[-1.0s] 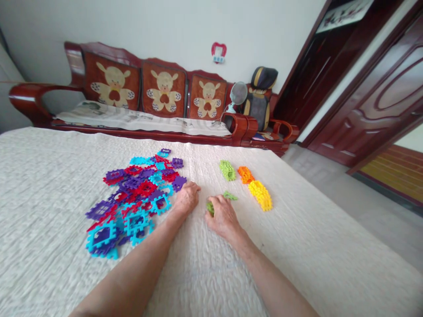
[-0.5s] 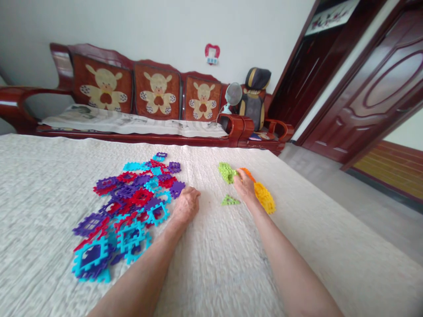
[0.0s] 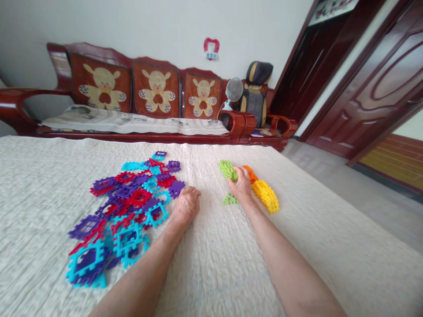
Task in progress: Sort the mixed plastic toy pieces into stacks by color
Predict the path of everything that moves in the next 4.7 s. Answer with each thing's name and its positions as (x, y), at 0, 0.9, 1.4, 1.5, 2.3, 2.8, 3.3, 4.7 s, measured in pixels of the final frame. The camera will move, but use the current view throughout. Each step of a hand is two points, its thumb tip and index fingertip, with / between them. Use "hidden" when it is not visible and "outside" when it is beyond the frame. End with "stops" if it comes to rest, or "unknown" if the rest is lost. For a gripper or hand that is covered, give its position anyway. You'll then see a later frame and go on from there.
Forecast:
light green triangular piece: (230, 200) (228, 199) (228, 201) (230, 193) (234, 181) stops
left hand: (193, 196)/(201, 197) (194, 196)/(201, 196) (194, 196)/(201, 197) (194, 196)/(201, 197) (193, 196)/(200, 196) (188, 217)/(197, 214) (162, 247)/(172, 237) (145, 243)/(158, 238)
right hand: (230, 179)/(232, 167) (228, 197)/(224, 188) (225, 204)/(225, 196) (225, 197)/(227, 187) (223, 200)/(220, 191) (222, 209)/(217, 204) (223, 223)/(217, 212) (206, 203)/(204, 199)

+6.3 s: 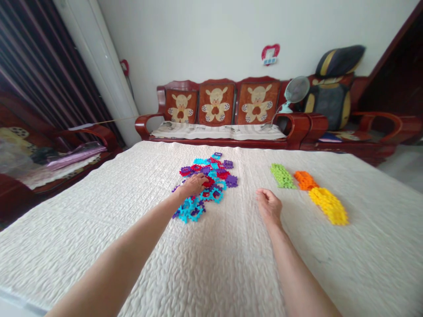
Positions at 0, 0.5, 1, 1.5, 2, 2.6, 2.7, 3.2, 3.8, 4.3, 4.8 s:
red patterned square piece: hidden (207, 185) (207, 182) (229, 190) (236, 195) stops
red square frame piece: (186, 171) (186, 171) hidden hidden hidden hidden hidden (207, 170) (243, 187) stops
right hand: (260, 192)/(257, 191) (260, 192)/(256, 191) (258, 192)/(254, 191) (271, 191)/(269, 188) (273, 191)/(270, 188) (269, 191)/(267, 188) stops

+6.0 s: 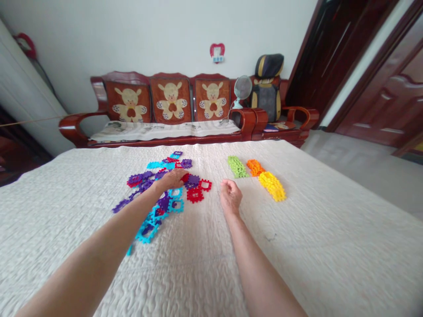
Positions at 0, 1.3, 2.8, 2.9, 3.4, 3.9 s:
red square piece: (185, 178) (207, 182) stops
left hand: (182, 181)/(189, 175) (189, 177)/(196, 166) (178, 178)/(184, 171) (174, 171)/(179, 165) unknown

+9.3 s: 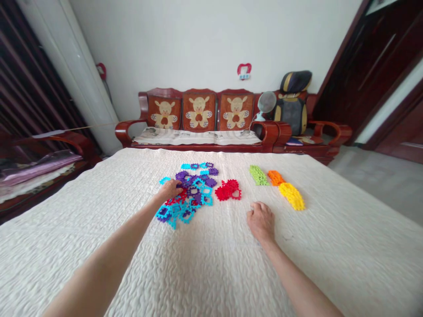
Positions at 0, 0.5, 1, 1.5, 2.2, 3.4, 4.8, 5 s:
purple frame piece: (178, 186) (171, 181) (167, 181) stops
red square piece: (181, 195) (181, 195) (184, 189) (195, 186) (224, 190) (224, 190) hidden hidden
red toothed piece: hidden (172, 200) (172, 200) (172, 200) (172, 200) (185, 195) (213, 192) (213, 192)
left hand: (181, 189)/(183, 186) (177, 182)/(176, 180) (186, 192)/(183, 184) (196, 188)/(197, 184) (176, 194)/(179, 190) (186, 200)/(182, 198) (195, 210)/(194, 201) (196, 204)/(193, 198)

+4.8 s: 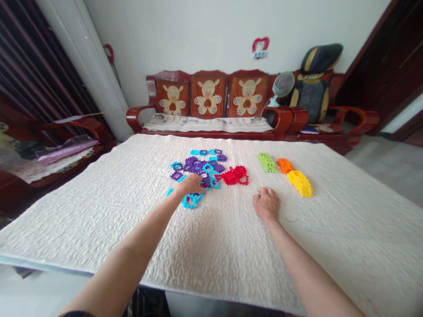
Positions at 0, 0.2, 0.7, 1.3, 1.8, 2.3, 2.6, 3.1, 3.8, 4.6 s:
red open frame piece: (204, 184) (204, 182) (206, 184) (217, 174) (229, 176) hidden hidden hidden hidden hidden
left hand: (203, 192)/(202, 184) (204, 187)/(201, 181) (207, 189)/(204, 185) (210, 171)/(211, 177) (210, 169)/(211, 174) (191, 192)/(190, 189) (190, 190)/(190, 191) unknown

